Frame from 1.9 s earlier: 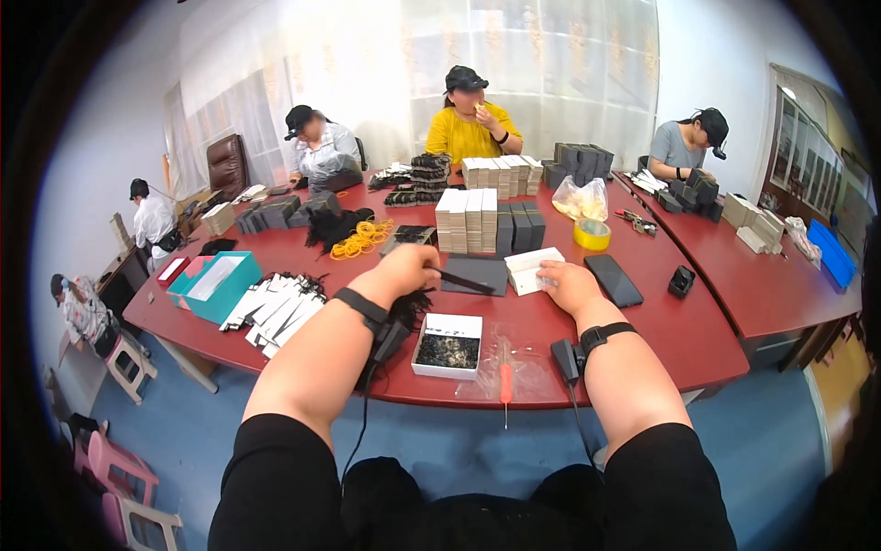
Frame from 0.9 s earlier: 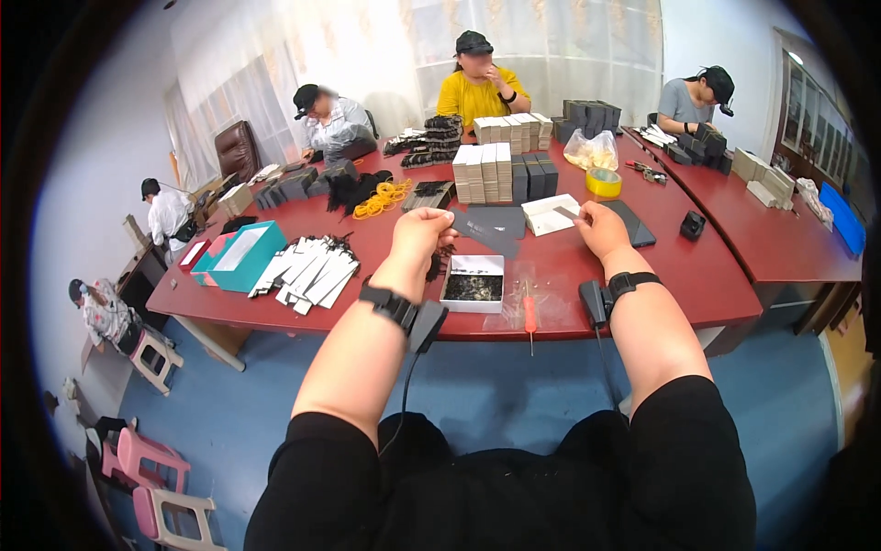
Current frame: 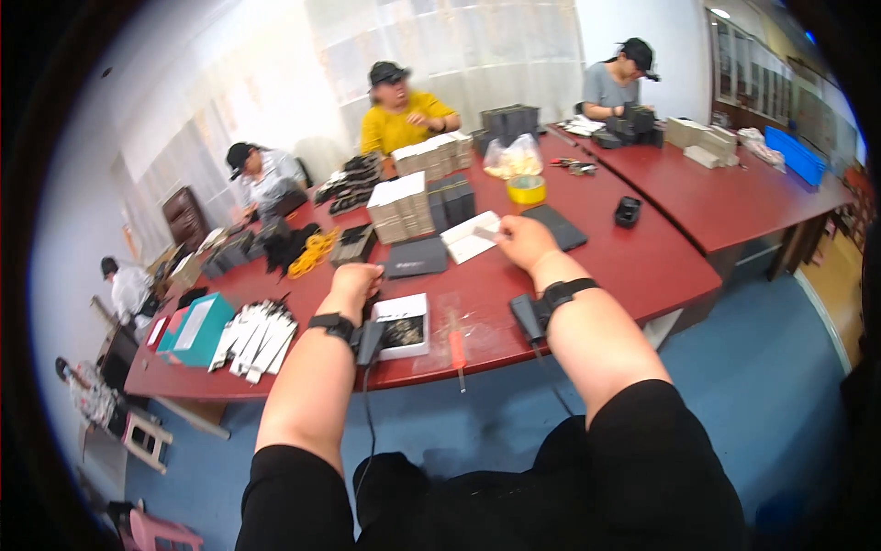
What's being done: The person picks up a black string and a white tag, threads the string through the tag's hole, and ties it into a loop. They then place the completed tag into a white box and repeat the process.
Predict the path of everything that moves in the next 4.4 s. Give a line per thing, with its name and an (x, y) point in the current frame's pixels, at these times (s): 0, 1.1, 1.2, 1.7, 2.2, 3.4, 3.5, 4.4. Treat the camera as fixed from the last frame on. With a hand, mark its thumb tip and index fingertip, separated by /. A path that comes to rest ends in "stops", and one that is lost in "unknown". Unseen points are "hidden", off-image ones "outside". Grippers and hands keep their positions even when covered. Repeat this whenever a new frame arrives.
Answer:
black paper tag: hidden (486, 412) (477, 416) (482, 409) (478, 397) (477, 373) (477, 368) hidden
white paper tag: (489, 234) (497, 226) (501, 253) (492, 415) (479, 414) (479, 407) (478, 401) (462, 389)
left hand: (382, 268)/(380, 269) (468, 396)/(472, 383) (461, 398)/(466, 384) (467, 394)/(471, 381) (468, 390)/(473, 379) (472, 384)/(478, 378) (470, 378)/(475, 373) (365, 391)/(363, 384)
right hand: (498, 238)/(504, 234) (507, 238)/(514, 234) (510, 262)/(518, 259) (500, 417)/(503, 411) (490, 420)/(489, 412) (485, 404)/(487, 400) (486, 397)/(486, 394) (524, 345)/(525, 352)

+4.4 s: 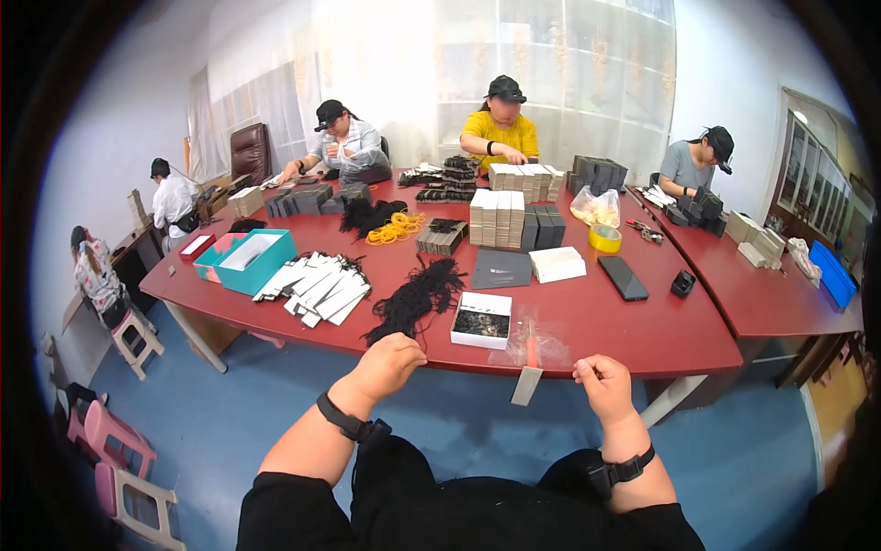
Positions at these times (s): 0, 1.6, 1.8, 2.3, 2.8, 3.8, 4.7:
black string: hidden hidden hidden hidden (558, 401) (577, 386) (578, 389)
left hand: (423, 365)/(424, 359) (387, 227)/(382, 230) (408, 163)/(405, 166) (530, 373)/(523, 372) (370, 248)/(375, 257) (476, 327)/(473, 322) (481, 317)/(477, 315)
right hand: (581, 363)/(579, 370) (597, 343)/(593, 347) (615, 323)/(604, 312) (527, 378)/(522, 381) (580, 327)/(575, 330) (568, 332)/(565, 334) (572, 332)/(568, 334)

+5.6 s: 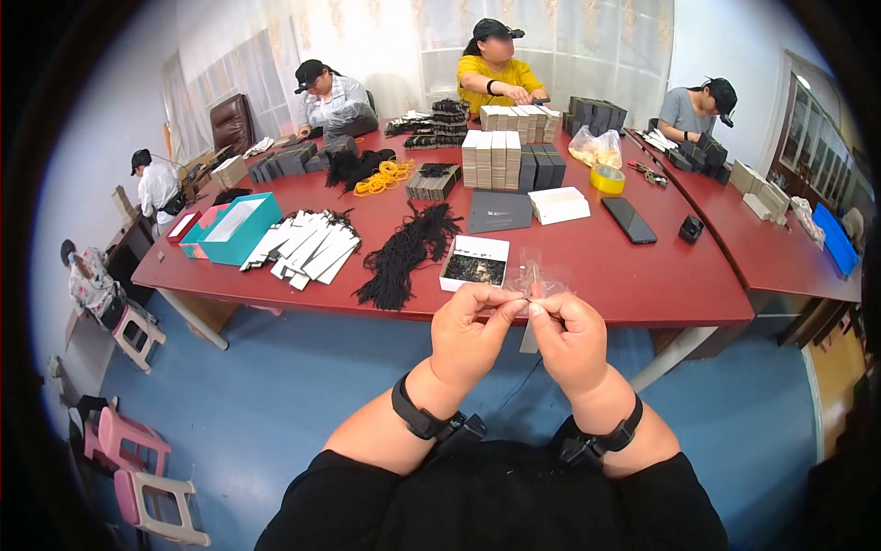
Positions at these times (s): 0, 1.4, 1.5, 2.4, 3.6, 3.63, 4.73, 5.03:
black string: hidden hidden hidden (541, 381) (521, 351) stops
small safety pin: (529, 300) (625, 293) (608, 301) (518, 351) (521, 349) (521, 349) hidden hidden
left hand: (517, 303)/(504, 296) (482, 348)/(480, 350) (484, 352)/(476, 351) (512, 360)/(514, 338) (511, 350)/(511, 350) (510, 349)/(511, 349) (517, 350)/(517, 355) (509, 346)/(513, 351)
right hand: (533, 311)/(536, 310) (633, 294)/(627, 296) (616, 300)/(611, 303) (521, 352)/(516, 353) (527, 349)/(525, 354) (528, 349)/(527, 354) (534, 347)/(537, 347) (535, 346)/(538, 349)

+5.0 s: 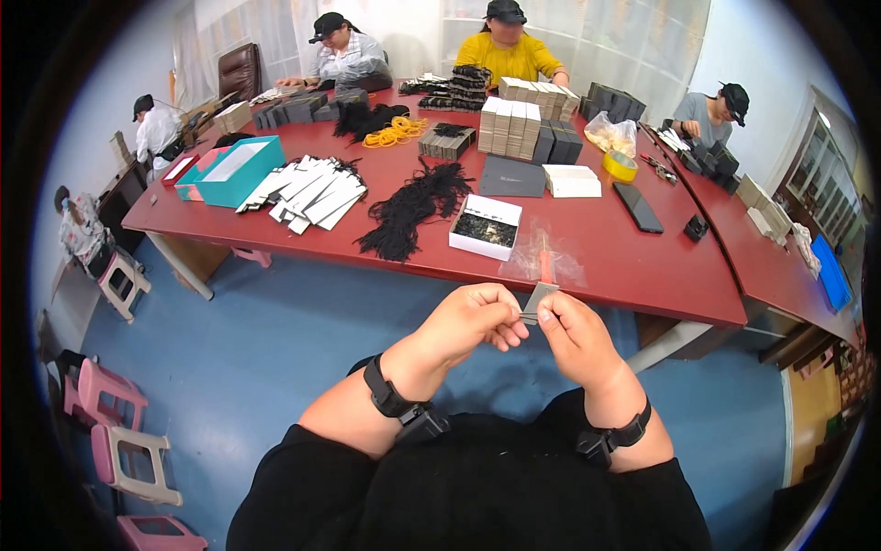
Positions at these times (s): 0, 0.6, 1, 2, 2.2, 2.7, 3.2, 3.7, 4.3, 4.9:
black string: (530, 317) (530, 318) (533, 347) (531, 333) (531, 297) (528, 303) (523, 315) (521, 320) (522, 290) (515, 281)
left hand: (516, 310)/(519, 316) (525, 330)/(529, 296) (540, 326)/(534, 304) (528, 307)/(530, 301) (507, 288)/(504, 275) (510, 319)/(513, 310) (513, 325)/(516, 309) (514, 326)/(511, 329) (509, 287)/(512, 296) (521, 290)/(515, 287)
right hand: (543, 313)/(546, 316) (546, 312)/(548, 313) (551, 291)/(545, 304) (535, 301)/(529, 308) (537, 296)/(529, 303) (534, 308)/(537, 308) (529, 315)/(532, 315) (529, 322)/(532, 312) (527, 294)/(524, 289) (532, 289)/(514, 285)

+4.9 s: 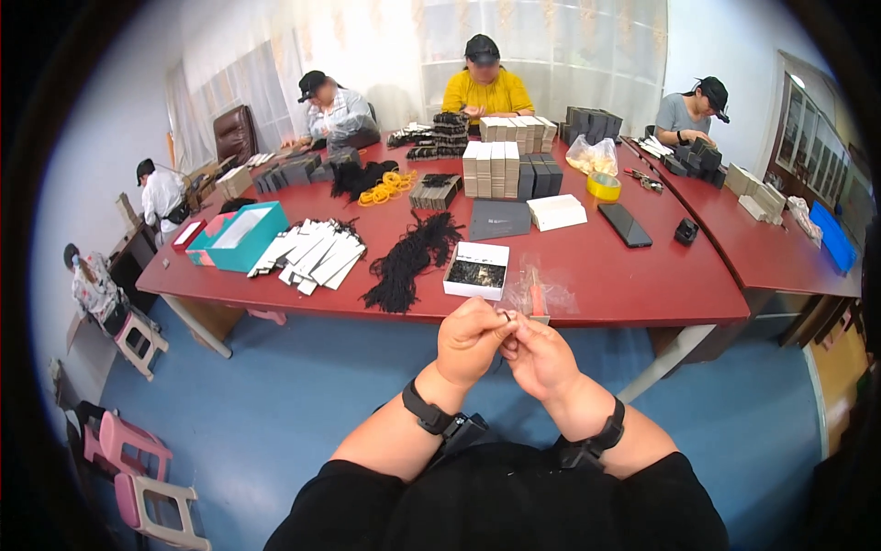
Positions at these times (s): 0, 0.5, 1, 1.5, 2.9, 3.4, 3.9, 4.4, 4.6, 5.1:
white paper tag: (538, 321) (538, 321) (538, 321) (538, 321) (538, 321) (538, 321) (540, 329) (533, 332) (540, 344) (517, 387)
black string: (507, 318) (519, 360) (514, 331) (517, 356) (515, 341) (518, 341) (516, 339) (507, 350) (516, 352) (523, 357)
left hand: (513, 326)/(507, 324) (521, 341)/(516, 336) (507, 334)/(509, 327) (511, 354)/(513, 349) (497, 332)/(500, 332) (485, 327)/(483, 333) (481, 331)/(479, 334) (487, 361)/(483, 360) (491, 370)/(486, 364) (503, 384)/(507, 371)
right hand: (523, 323)/(506, 321) (521, 327)/(513, 333) (522, 332)/(524, 333) (523, 357)/(526, 352) (523, 345)/(518, 343) (557, 338)/(554, 330) (549, 337)/(548, 329) (536, 341)/(534, 337) (540, 351)/(545, 350) (517, 395)/(518, 387)

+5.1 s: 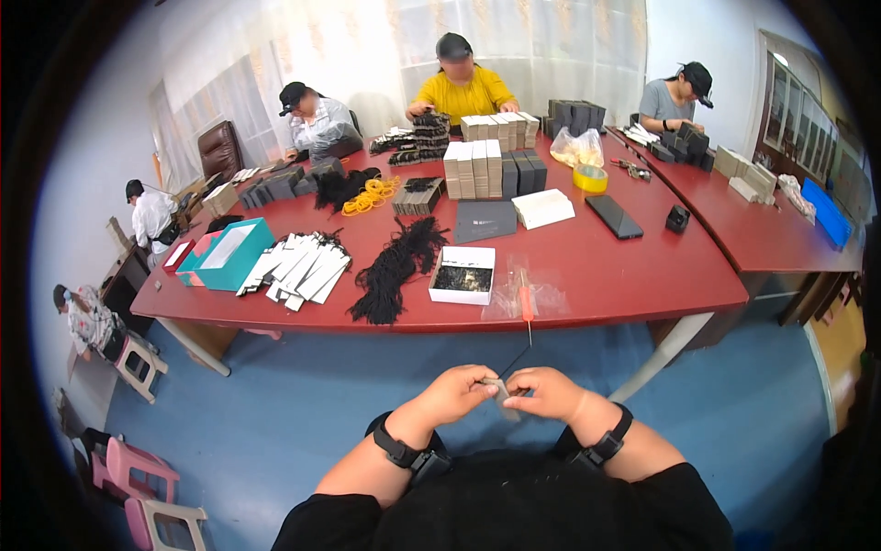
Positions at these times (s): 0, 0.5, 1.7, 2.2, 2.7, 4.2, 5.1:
white paper tag: (505, 398) (508, 406) (511, 384) (500, 402) (500, 375) hidden hidden
black string: (515, 361) (507, 371) (524, 365) (521, 362) (536, 350) hidden hidden
black paper tag: hidden hidden hidden hidden (471, 230) (481, 233) (538, 362)
white paper tag: hidden hidden hidden hidden (530, 215) (541, 216) (591, 250)
left hand: (496, 390)/(499, 376) (498, 389)/(499, 388) (503, 368)/(509, 347) (520, 393)/(505, 346) (524, 397)/(517, 363) (447, 248)/(443, 238) (528, 352)/(530, 339)
right hand: (512, 400)/(512, 392) (526, 352)/(519, 354) (525, 368)/(510, 355) (516, 357)/(509, 368) (573, 303)/(563, 311) (550, 228)/(544, 215) (590, 250)/(597, 246)

